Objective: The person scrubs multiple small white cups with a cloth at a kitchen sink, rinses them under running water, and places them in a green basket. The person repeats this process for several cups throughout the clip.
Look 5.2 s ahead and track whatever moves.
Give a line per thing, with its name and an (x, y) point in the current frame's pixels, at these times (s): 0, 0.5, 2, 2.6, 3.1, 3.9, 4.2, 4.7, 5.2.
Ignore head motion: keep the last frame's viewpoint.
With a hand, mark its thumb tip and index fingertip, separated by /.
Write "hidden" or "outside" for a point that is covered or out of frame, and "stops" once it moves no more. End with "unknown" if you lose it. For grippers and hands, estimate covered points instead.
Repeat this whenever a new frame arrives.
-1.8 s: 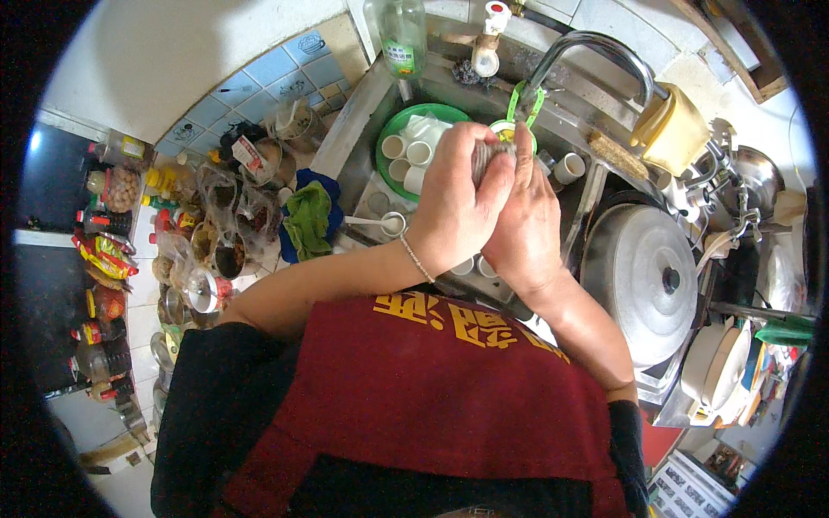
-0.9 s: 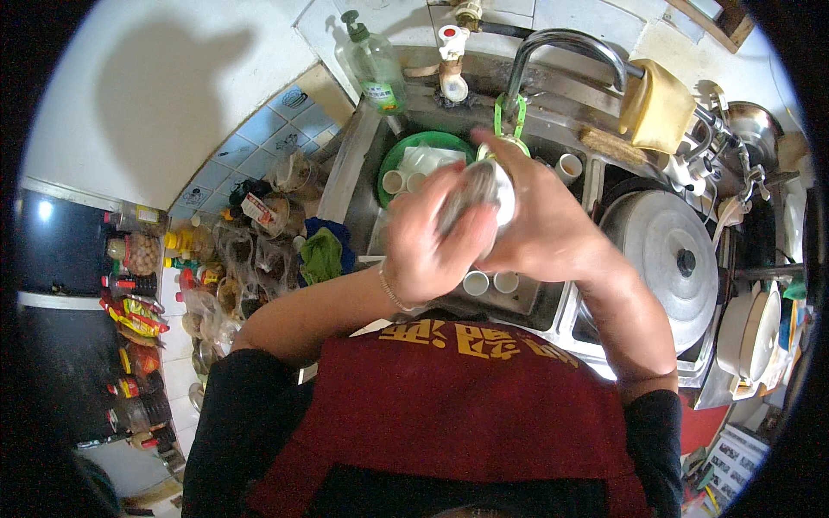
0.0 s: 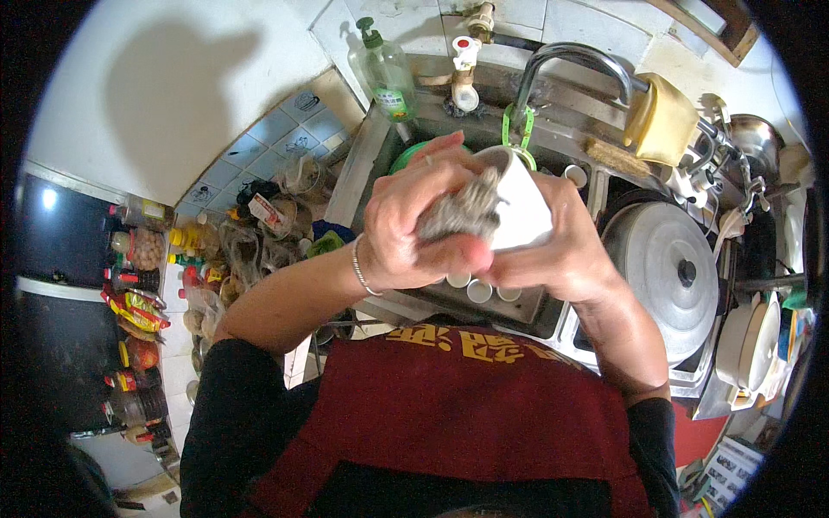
grey-brown knitted dishcloth: (462, 211) (425, 149) (445, 172) (489, 172) (462, 164) (472, 182) (459, 157) (468, 167) (451, 163)
small white ceramic cup: (513, 201) (479, 175) (458, 202) (470, 195) (480, 189) (490, 183) (493, 181) (504, 167) (497, 145)
left hand: (496, 256)/(488, 183) (379, 121)/(483, 143) (461, 130)/(474, 142) (472, 214)/(479, 209) (476, 183)/(467, 129) (487, 224)/(494, 162) (479, 152)/(471, 138) (491, 170)/(474, 135) (464, 165)/(444, 154)
right hand: (488, 260)/(476, 206) (538, 152)/(466, 211) (477, 245)/(475, 225) (506, 172)/(486, 160) (506, 159)/(476, 175) (520, 154)/(484, 162) (503, 166)/(473, 185) (503, 167)/(478, 186) (561, 142)/(514, 133)

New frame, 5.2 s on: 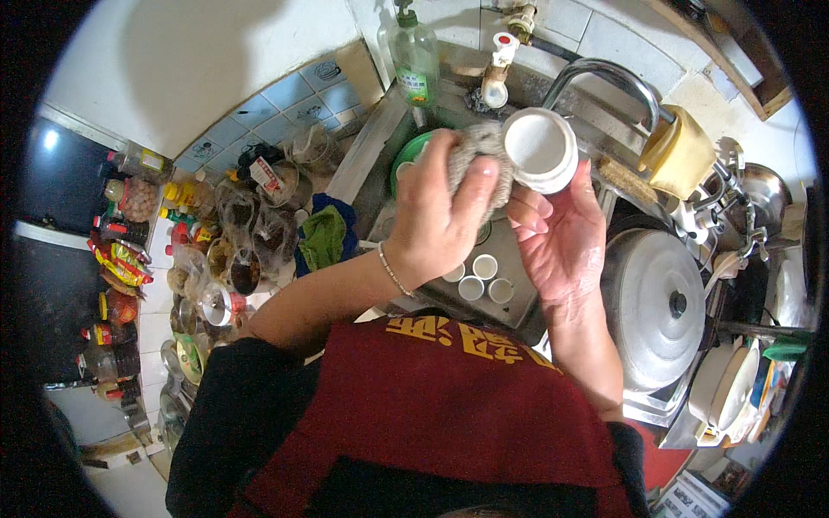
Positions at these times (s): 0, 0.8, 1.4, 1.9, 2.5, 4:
grey-brown knitted dishcloth: (479, 158) (526, 165) (526, 187) (409, 238) (401, 250) (409, 247)
small white ceramic cup: (540, 150) (532, 195) (557, 164) (525, 246) (505, 258) (505, 258)
left hand: (494, 162)/(472, 148) (548, 192)/(527, 160) (534, 208)/(538, 192) (422, 242)/(415, 226) (412, 255)/(409, 237) (421, 251)/(415, 233)
right hand: (588, 157)/(544, 139) (569, 170)/(527, 162) (595, 163)/(556, 156) (527, 238)/(528, 250) (510, 273)/(514, 263) (535, 253)/(529, 236)

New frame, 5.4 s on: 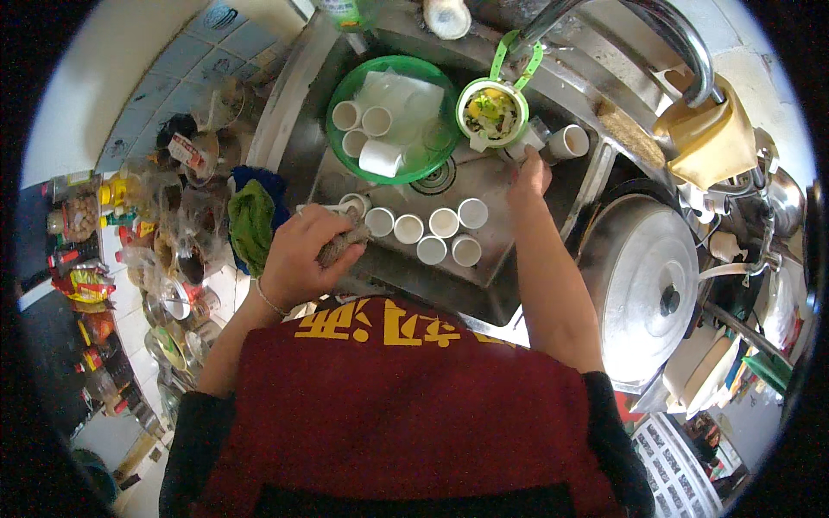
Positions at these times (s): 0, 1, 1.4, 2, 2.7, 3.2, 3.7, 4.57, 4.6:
grey-brown knitted dishcloth: (341, 242) (353, 253) (343, 245) (357, 258) (472, 211) (436, 199) (398, 188) (365, 208) (367, 207)
small white ceramic cup: (523, 145) hidden hidden hidden (498, 216) (465, 230) (501, 213) (511, 191) (510, 191)
clear drinking glass: (538, 131) (533, 133) (529, 132) (531, 132) (499, 204) (465, 205) (435, 159) (405, 169) (406, 168)
left hand: (357, 249)/(349, 227) (365, 261)/(363, 239) (355, 249)/(349, 233) (367, 266)/(360, 248) (485, 226)/(493, 208) (462, 196)/(449, 200) (405, 141)/(411, 154) (365, 156)/(374, 169) (367, 158)/(376, 169)
right hand: (526, 141)/(527, 149) (502, 138)/(523, 136) (516, 119)/(520, 145) (518, 122)/(539, 146) (469, 220)/(500, 194) (451, 252)/(471, 221) (484, 215)/(510, 201) (494, 194)/(525, 183) (494, 193)/(525, 183)

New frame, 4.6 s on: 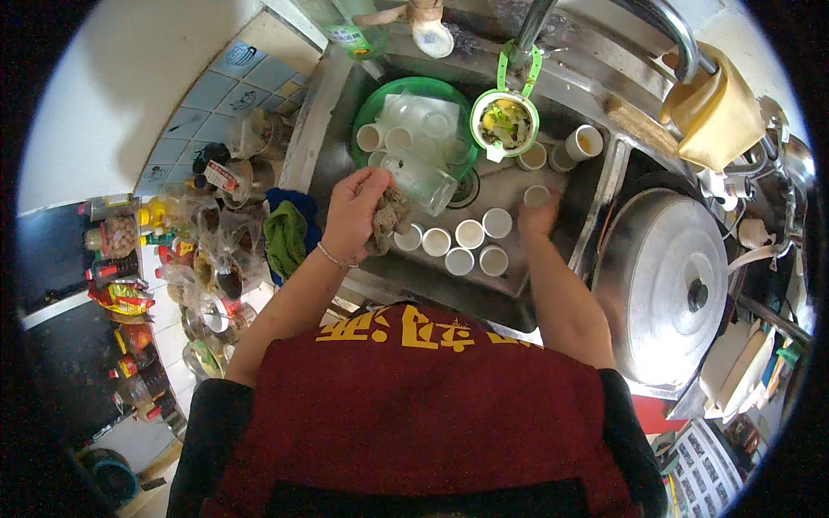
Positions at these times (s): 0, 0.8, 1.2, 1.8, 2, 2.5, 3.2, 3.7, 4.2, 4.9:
grey-brown knitted dishcloth: (387, 219) (332, 189) (360, 202) (390, 299) (386, 312) (401, 297) (407, 284) (391, 207) (400, 320) (398, 210)
small white ceramic cup: (536, 198) hidden hidden hidden hidden hidden (525, 238) stops
clear drinking glass: (422, 181) (491, 193) (467, 210) (452, 262) (436, 268) (421, 281) (420, 267) (396, 201) (387, 331) (410, 197)
left hand: (383, 174)/(393, 184) (293, 184)/(318, 104) (361, 198)/(345, 164) (365, 309)/(387, 289) (355, 332)/(375, 317) (396, 326)/(431, 302) (391, 310)/(432, 305) (402, 222)/(443, 225) (353, 285)/(352, 273) (380, 188)/(408, 199)
right hand: (520, 202)/(549, 188) (459, 232)/(473, 186) (445, 249)/(462, 211) (467, 274)/(462, 238) (479, 277)/(462, 251) (466, 283)/(436, 259) (439, 329)/(428, 271) (422, 191)/(392, 155) (410, 390)/(378, 364) (458, 165)/(451, 157)

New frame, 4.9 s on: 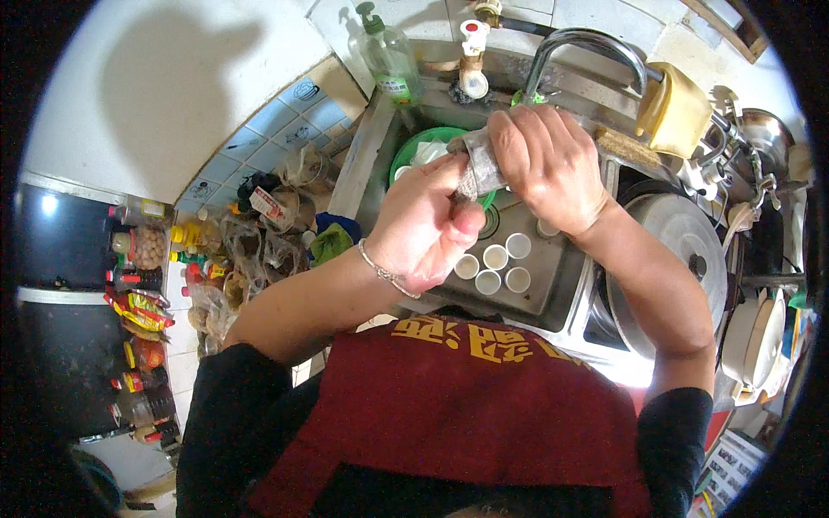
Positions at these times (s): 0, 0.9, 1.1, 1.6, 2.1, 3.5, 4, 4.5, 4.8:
grey-brown knitted dishcloth: (477, 168) (460, 229) (465, 167) (405, 108) (480, 219) (451, 216) (454, 219) (491, 186) (444, 172)
clear drinking glass: (483, 162) (461, 228) (466, 166) (499, 158) (485, 212) hidden (544, 118) (512, 157) (496, 190)
left hand: (466, 153)/(484, 161) (432, 247)/(440, 235) (469, 161)/(488, 174) (363, 119)/(383, 103) (473, 183)/(486, 162) (488, 139)/(493, 167) (450, 140)/(479, 169) (509, 195)/(480, 143) (451, 157)/(449, 149)
right hand: (510, 143)/(510, 132) (482, 258)/(463, 228) (493, 172)/(486, 149) (491, 210)/(484, 178) (458, 246)/(448, 216) (497, 184)/(487, 107) (500, 147)/(548, 72) (534, 136)/(492, 137) (462, 213)/(471, 217)

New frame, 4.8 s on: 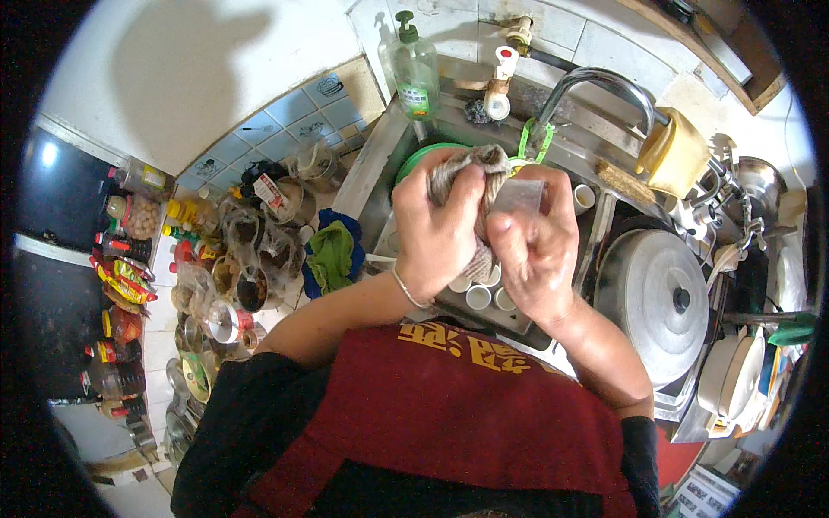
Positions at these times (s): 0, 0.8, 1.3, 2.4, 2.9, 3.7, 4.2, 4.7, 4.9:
grey-brown knitted dishcloth: (469, 181) (500, 237) (541, 179) (400, 164) (445, 129) (411, 57) (403, 78) (440, 163) (482, 211)
clear drinking glass: (517, 203) (528, 202) (575, 153) hidden hidden hidden hidden hidden hidden
left hand: (479, 169)/(475, 162) (515, 231)/(529, 198) (536, 128)/(531, 108) (398, 141)/(400, 140) (414, 52)/(418, 58) (427, 10)/(423, 33) (366, 45)/(384, 70) (422, 173)/(403, 163) (478, 161)/(478, 141)
right hand: (485, 220)/(490, 225) (534, 158)/(520, 182) (601, 120)/(570, 114) (520, 282)/(529, 287) (454, 106)/(430, 103) (423, 44)/(405, 35) (422, 66)/(398, 59) (484, 140)/(444, 139) (500, 192)/(471, 180)

